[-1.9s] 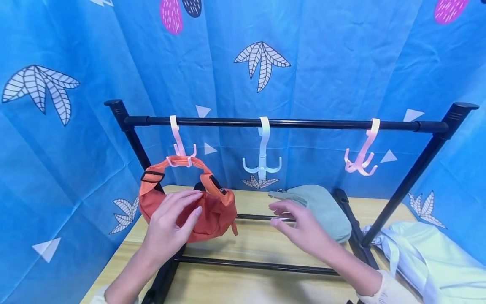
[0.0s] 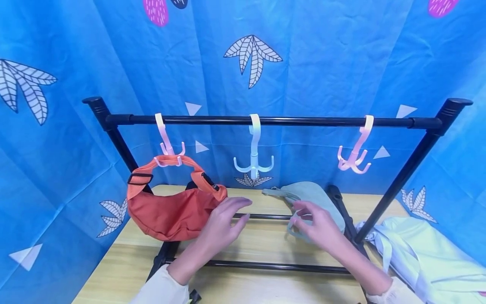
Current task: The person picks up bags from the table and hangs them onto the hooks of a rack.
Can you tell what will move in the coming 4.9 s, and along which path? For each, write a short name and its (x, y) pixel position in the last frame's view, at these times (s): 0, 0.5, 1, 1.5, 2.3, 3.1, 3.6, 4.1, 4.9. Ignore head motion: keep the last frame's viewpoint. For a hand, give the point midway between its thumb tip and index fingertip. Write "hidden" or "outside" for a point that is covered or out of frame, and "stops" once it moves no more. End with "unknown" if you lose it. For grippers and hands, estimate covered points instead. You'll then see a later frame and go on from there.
left hand: (248, 210) (259, 203) (264, 198) (272, 195) (279, 194) (277, 195) (282, 198) (281, 200) (286, 201)
right hand: (290, 212) (293, 204) (293, 202) (295, 201) (297, 201) (297, 204) (297, 206) stops

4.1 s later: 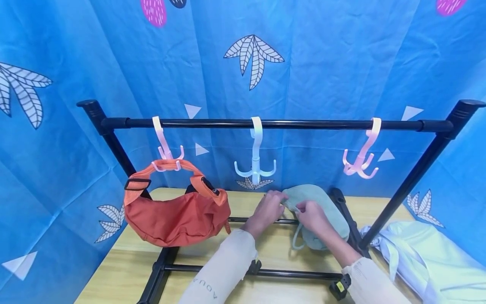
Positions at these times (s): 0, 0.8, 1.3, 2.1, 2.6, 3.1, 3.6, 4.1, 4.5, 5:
sage green shoulder bag: (320, 215) (319, 218) (320, 221) (315, 224) (311, 219) (300, 216) (294, 216) (289, 218) (284, 218) (280, 221)
left hand: (283, 204) (288, 205) (290, 207) (293, 210) (292, 208) (289, 208) (283, 210) (274, 208) (268, 206) (262, 200)
right hand: (295, 212) (297, 212) (299, 213) (300, 204) (300, 203) (300, 201) (300, 199) (295, 193) (294, 185) (292, 176)

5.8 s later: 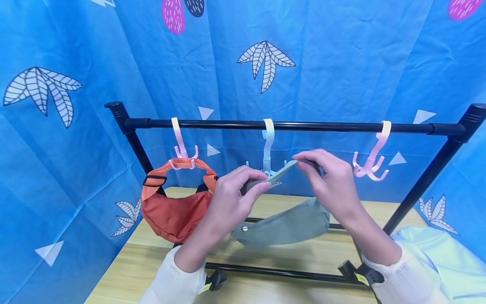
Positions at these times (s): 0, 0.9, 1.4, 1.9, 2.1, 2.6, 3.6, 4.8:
sage green shoulder bag: (283, 225) (278, 225) (280, 229) (277, 227) (277, 233) (273, 236) stops
left hand: (266, 183) (259, 171) (256, 165) (257, 167) (258, 169) (255, 173) (246, 181) (246, 192)
right hand: (294, 161) (289, 151) (287, 151) (287, 162) (288, 169) (287, 181) (290, 189) (307, 199)

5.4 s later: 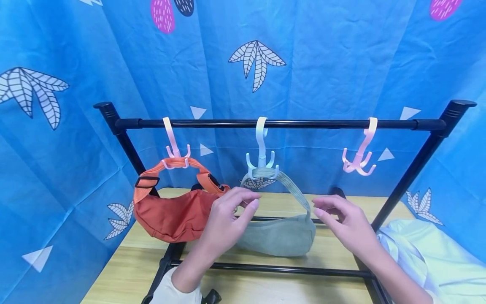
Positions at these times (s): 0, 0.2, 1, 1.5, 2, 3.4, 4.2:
left hand: (257, 201) (266, 205) (294, 218) (309, 225) (321, 233) (347, 247) (358, 251)
right hand: (311, 206) (317, 213) (335, 230) (351, 245) (373, 251) (414, 254) (394, 259)

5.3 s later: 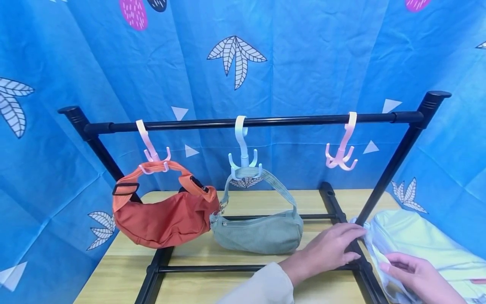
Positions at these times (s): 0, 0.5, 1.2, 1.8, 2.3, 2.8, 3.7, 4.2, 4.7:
pale blue shoulder bag: (421, 250) (421, 251) (423, 255) (415, 254) (402, 252) (398, 257) (407, 264) (405, 263) (394, 255)
left hand: (363, 245) (369, 247) (370, 252) (369, 251) (373, 250) (374, 249) (377, 236) (377, 225) (364, 211)
right hand: (377, 263) (375, 268) (378, 266) (387, 260) unknown

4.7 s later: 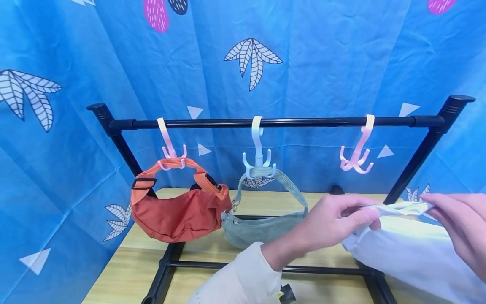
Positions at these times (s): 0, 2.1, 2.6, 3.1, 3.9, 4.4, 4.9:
pale blue shoulder bag: (412, 258) (360, 234) (351, 222) (346, 223) (337, 230) (334, 234) (331, 236)
left hand: (379, 214) (345, 158) (339, 147) (337, 150) (334, 159) (334, 166) (333, 170)

